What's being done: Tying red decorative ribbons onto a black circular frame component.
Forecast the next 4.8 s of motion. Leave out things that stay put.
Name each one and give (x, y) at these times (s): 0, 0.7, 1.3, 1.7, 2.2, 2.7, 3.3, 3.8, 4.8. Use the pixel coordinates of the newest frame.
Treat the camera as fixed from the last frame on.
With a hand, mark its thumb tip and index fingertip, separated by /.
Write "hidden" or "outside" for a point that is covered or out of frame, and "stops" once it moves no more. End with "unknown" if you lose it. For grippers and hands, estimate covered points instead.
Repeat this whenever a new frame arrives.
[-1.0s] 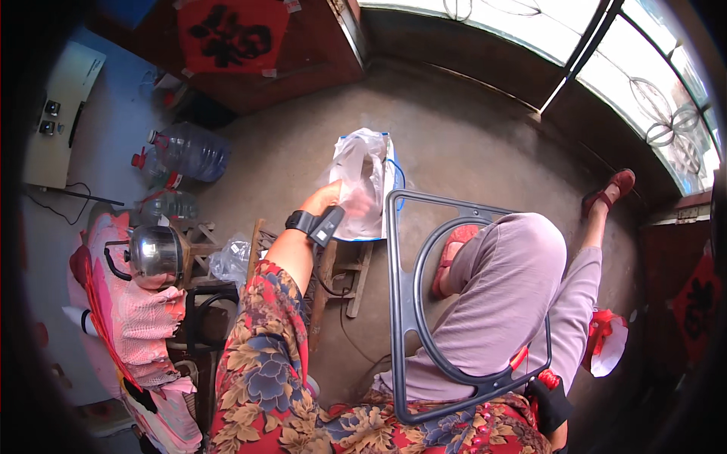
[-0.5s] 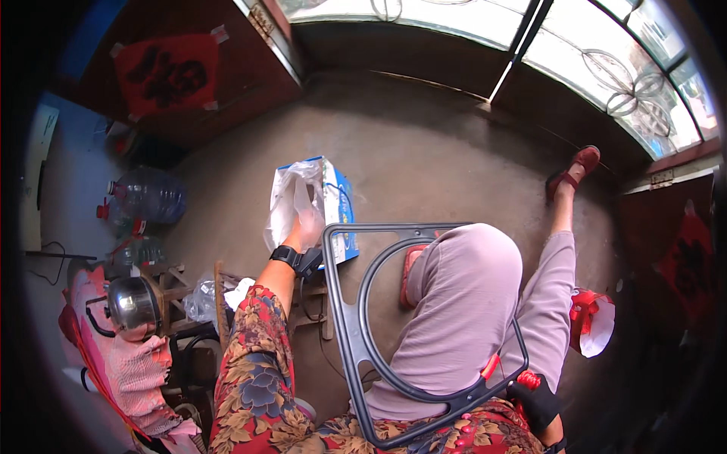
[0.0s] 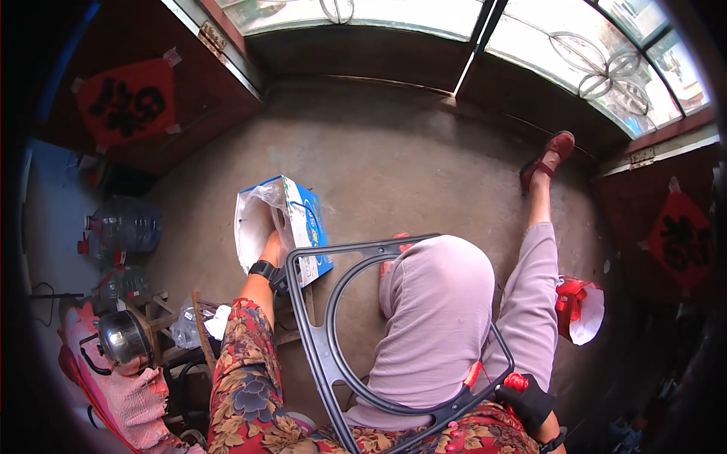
black plastic frame with circular opening: (319, 346) (313, 343) (314, 340) (313, 341) (316, 341) (321, 336) (350, 327) (340, 315) (367, 286)
red ribbon bundle: (516, 382) (515, 381) (515, 383) (515, 381) (516, 381) (516, 382) (523, 379) (517, 371) (526, 356)
blue and white paper bag: (283, 232) (283, 235) (295, 239) (297, 240) (308, 248) (296, 232) stops
thin translucent plastic bag: (273, 213) (272, 213) (287, 216) (287, 222) (305, 228) (281, 220) (286, 232) stops
handful of red dates: hidden hidden hidden hidden hidden hidden (259, 263) (266, 370) hidden
left hand: (292, 228)/(298, 227) (293, 232)/(302, 234) (304, 246)/(307, 244) (302, 243)/(306, 242) (304, 246)/(307, 246) (298, 239)/(302, 238) (243, 237)/(265, 241) (235, 351)/(266, 336) unknown
right hand: (507, 386)/(507, 381) (502, 385)/(502, 382) (498, 388)/(498, 387) (498, 392)/(497, 394) (496, 390)/(494, 394) (501, 388)/(500, 391) (504, 381)/(503, 386) (502, 372)/(503, 382) (502, 354)/(503, 356)

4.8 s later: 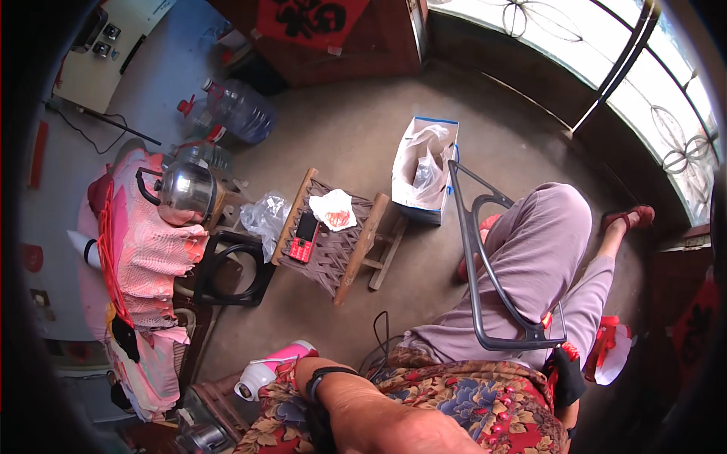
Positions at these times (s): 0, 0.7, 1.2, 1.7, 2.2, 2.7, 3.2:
handful of red dates: hidden (352, 231) (328, 219) stops
left hand: outside (320, 213)/(358, 207) (337, 216)/(323, 195) (319, 220)/(312, 214) (388, 325)/(395, 334) (388, 257)/(397, 265) (548, 346)/(570, 325)
right hand: (551, 343)/(550, 346) (554, 344)/(553, 348) (556, 343)/(555, 350) (556, 345)/(554, 353) (559, 345)/(555, 354) (561, 350)/(556, 361) (564, 351)/(558, 359)

